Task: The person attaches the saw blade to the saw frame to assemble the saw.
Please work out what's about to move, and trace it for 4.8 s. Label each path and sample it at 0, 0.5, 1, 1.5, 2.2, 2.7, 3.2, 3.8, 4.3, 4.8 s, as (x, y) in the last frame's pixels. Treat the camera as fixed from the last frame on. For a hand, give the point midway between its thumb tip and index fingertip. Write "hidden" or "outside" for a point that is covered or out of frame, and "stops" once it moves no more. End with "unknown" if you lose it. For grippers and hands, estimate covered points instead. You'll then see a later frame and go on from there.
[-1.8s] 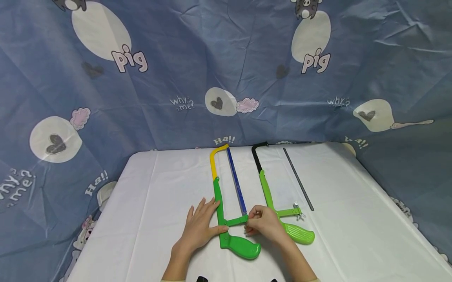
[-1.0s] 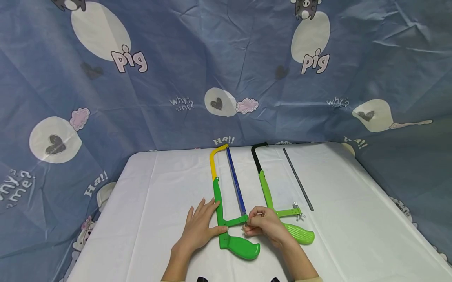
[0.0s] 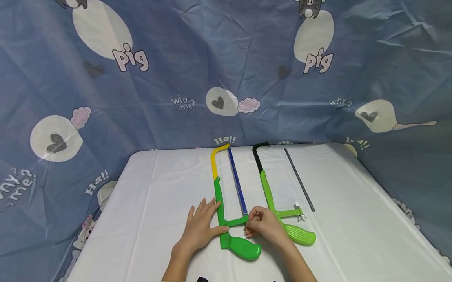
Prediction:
right hand: (242, 224) (241, 227) (243, 224) (241, 224) (242, 226) (243, 226) (242, 226) (245, 224) (256, 217) (275, 210)

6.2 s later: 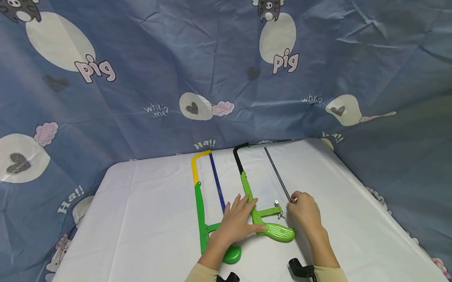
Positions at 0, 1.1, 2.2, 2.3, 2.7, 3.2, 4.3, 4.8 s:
gray saw blade: (278, 175) (278, 176) (273, 173) (272, 172) (266, 170) stops
right hand: (287, 201) (288, 206) (285, 198) (283, 196) (275, 192) (275, 194) (274, 195) (271, 197)

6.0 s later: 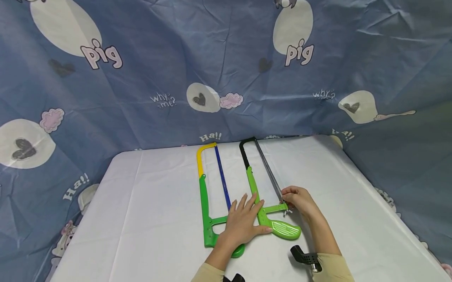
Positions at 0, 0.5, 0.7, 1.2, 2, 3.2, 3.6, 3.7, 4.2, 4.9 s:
right hand: (277, 195) (277, 195) (278, 195) (277, 195) (278, 196) (281, 198) (281, 199) (282, 202) (281, 213) (285, 212)

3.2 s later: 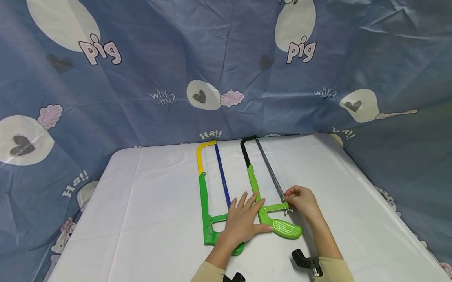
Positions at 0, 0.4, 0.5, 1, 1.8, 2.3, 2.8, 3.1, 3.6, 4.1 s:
right hand: (281, 197) (281, 198) (282, 201) (281, 212) (285, 211) (280, 212) (282, 212) (282, 211) (284, 210) (286, 210)

